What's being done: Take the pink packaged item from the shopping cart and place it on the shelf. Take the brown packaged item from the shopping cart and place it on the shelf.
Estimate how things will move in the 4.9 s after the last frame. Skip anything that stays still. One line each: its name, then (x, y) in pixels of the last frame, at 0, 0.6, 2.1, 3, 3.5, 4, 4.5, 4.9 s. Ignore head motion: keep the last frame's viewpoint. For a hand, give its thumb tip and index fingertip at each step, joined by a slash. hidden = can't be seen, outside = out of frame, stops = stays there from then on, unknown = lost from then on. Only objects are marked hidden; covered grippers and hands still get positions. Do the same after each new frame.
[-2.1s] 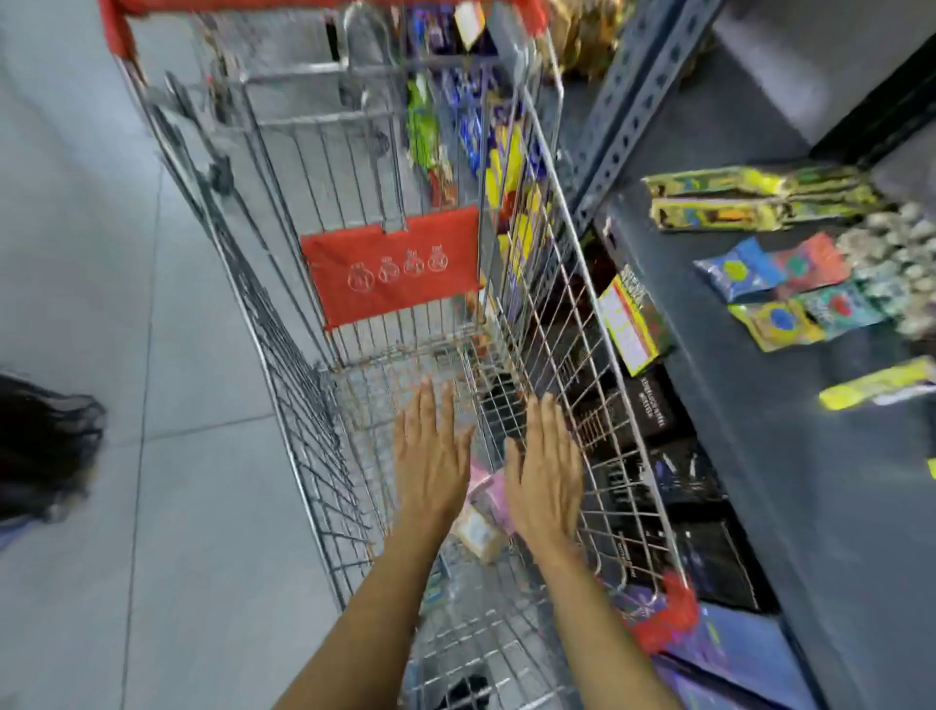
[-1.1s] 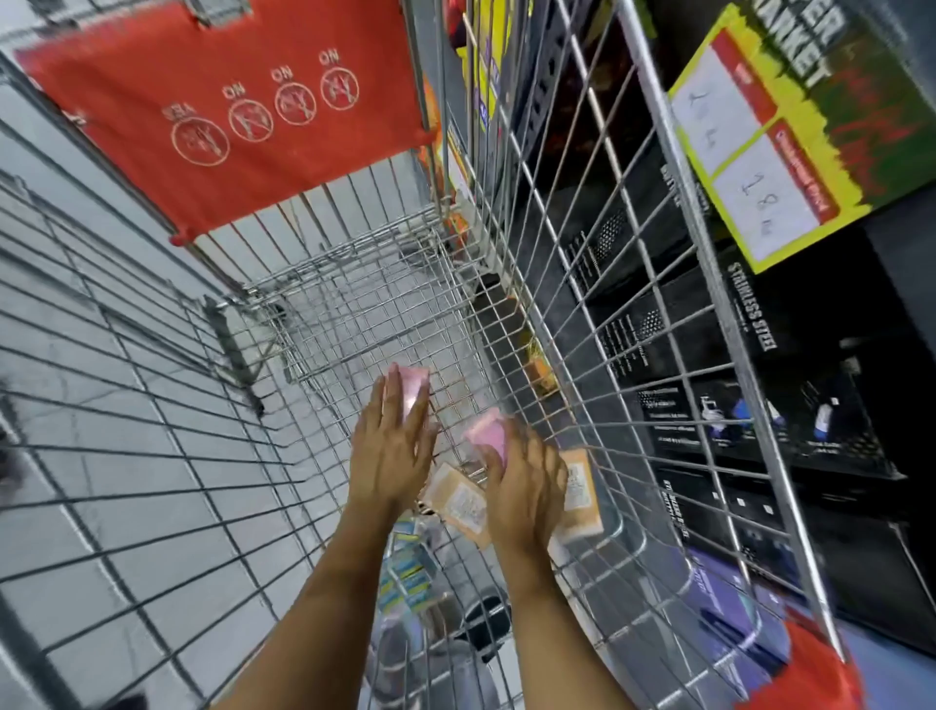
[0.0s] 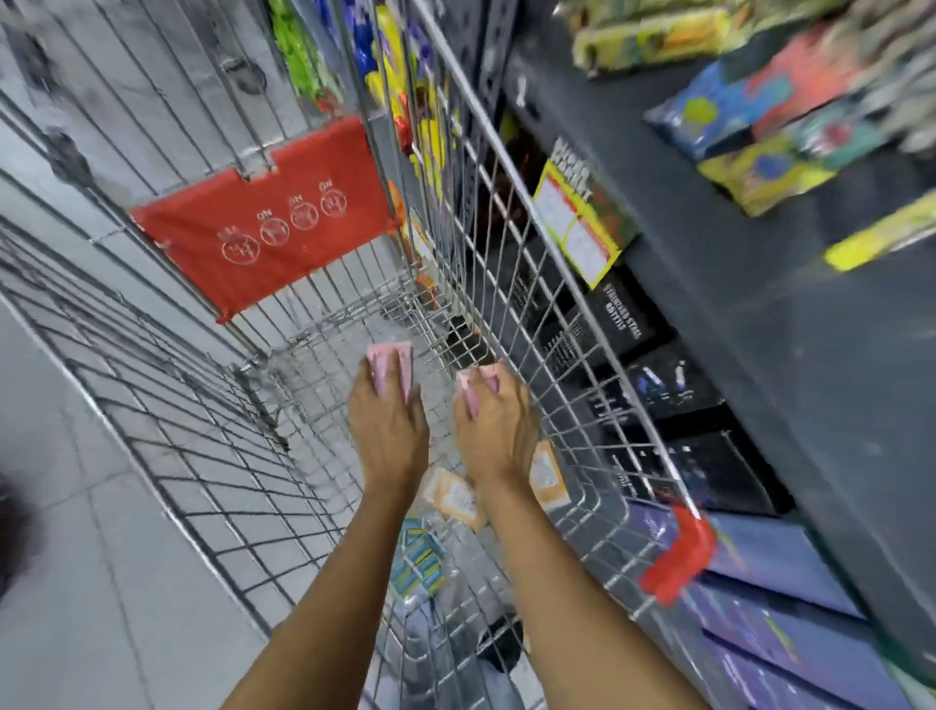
pink packaged item: (389, 369) (692, 145) outside outside stops
pink packaged item: (477, 386) (763, 225) outside outside stops
brown packaged item: (456, 498) (456, 498) (456, 498) (456, 498) (456, 498) (474, 503) (430, 434) (433, 433)
brown packaged item: (546, 474) (546, 474) (546, 474) (546, 474) (541, 467) (537, 461) (515, 458) (468, 467)
left hand: (413, 376)/(382, 346) (833, 180)/(711, 96) outside outside (474, 430)/(456, 412) (469, 526)/(454, 483) (455, 459)/(423, 450) (433, 438)/(415, 417)
right hand: (461, 393)/(473, 369) (816, 255)/(914, 227) outside outside (512, 464)/(518, 436) (511, 475)/(537, 452) (498, 482)/(530, 449) (449, 473)/(472, 465)

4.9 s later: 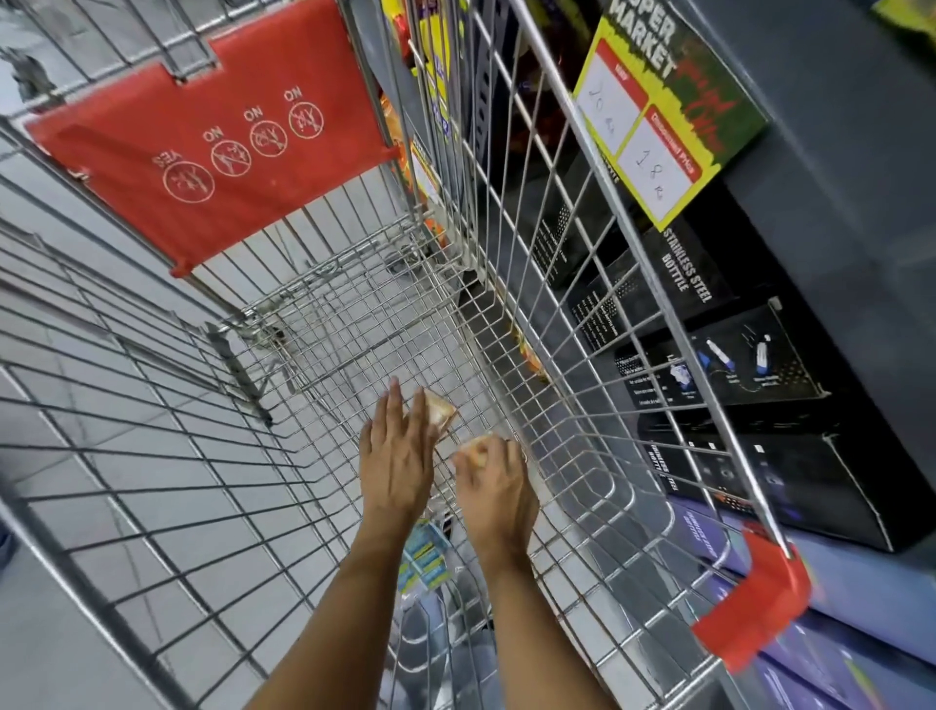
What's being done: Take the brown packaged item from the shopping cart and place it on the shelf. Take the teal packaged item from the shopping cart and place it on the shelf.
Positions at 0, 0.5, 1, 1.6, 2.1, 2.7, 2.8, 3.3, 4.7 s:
brown packaged item: (434, 413) (435, 408) (432, 406) (422, 270) hidden hidden hidden hidden hidden
brown packaged item: (477, 452) (487, 444) (508, 431) (558, 354) outside outside hidden outside hidden
left hand: (435, 419)/(416, 391) (447, 437)/(434, 396) (443, 427)/(435, 390) (454, 306)/(428, 239) unknown
right hand: (454, 459)/(481, 451) (476, 459)/(509, 422) (486, 457)/(501, 412) (518, 421)/(553, 352) unknown

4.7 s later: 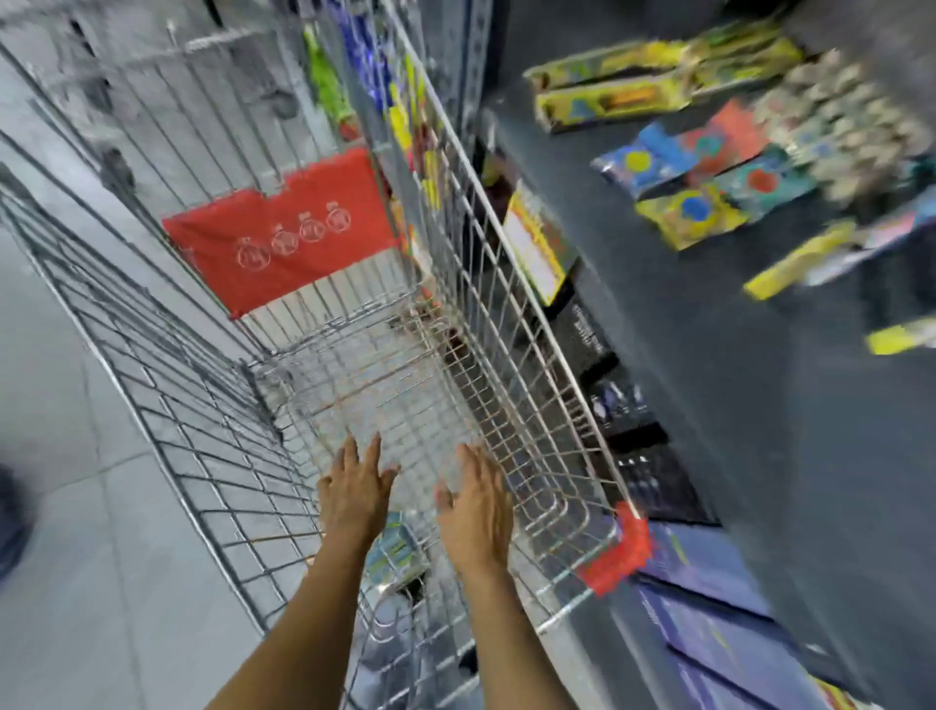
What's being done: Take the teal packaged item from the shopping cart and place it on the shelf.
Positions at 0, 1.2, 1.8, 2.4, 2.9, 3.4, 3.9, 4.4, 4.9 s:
teal striped packet: (393, 568) (396, 486) (382, 463) (394, 430) (418, 253) outside outside outside outside
teal striped packet: (390, 539) (457, 466) (459, 453) (473, 441) (549, 332) outside outside outside outside
left hand: (396, 466)/(378, 434) (400, 529)/(409, 472) (400, 492)/(384, 450) (407, 451)/(401, 409) (451, 310)/(434, 225) outside outside outside outside
right hand: (435, 487)/(456, 449) (432, 490)/(456, 458) (440, 482)/(461, 443) (453, 460)/(476, 423) (479, 394)/(528, 325) outside outside outside outside

